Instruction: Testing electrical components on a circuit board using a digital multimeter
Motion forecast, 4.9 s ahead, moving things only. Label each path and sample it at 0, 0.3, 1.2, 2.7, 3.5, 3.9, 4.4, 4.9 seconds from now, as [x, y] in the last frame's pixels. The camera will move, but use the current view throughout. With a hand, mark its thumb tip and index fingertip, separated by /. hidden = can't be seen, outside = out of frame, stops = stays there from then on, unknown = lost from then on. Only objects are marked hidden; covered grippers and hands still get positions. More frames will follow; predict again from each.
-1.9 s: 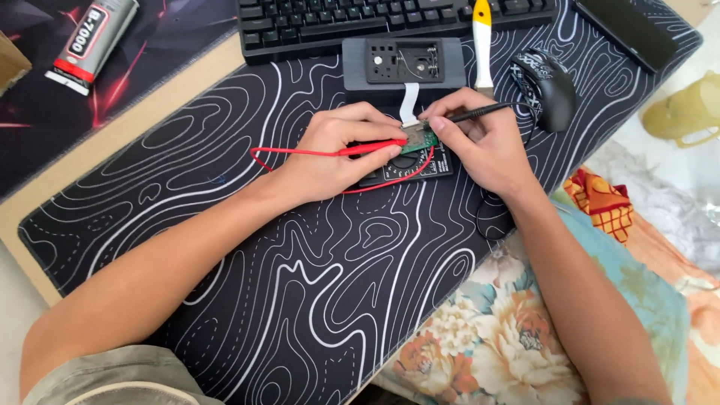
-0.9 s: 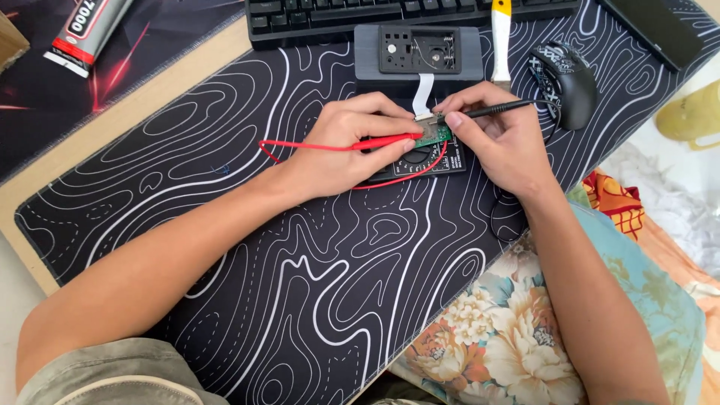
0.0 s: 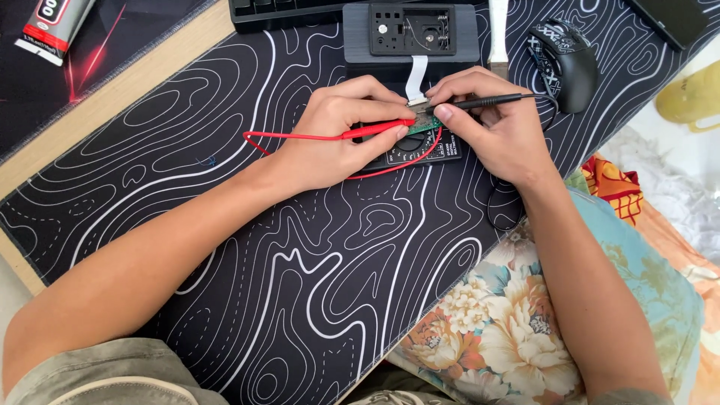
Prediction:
black multimeter probe: [481, 102] [483, 100] [485, 96] [490, 94] stops
right hand: [437, 107]/[433, 102] [442, 104]/[435, 100] [438, 95]/[434, 96] [454, 91]/[447, 98] stops

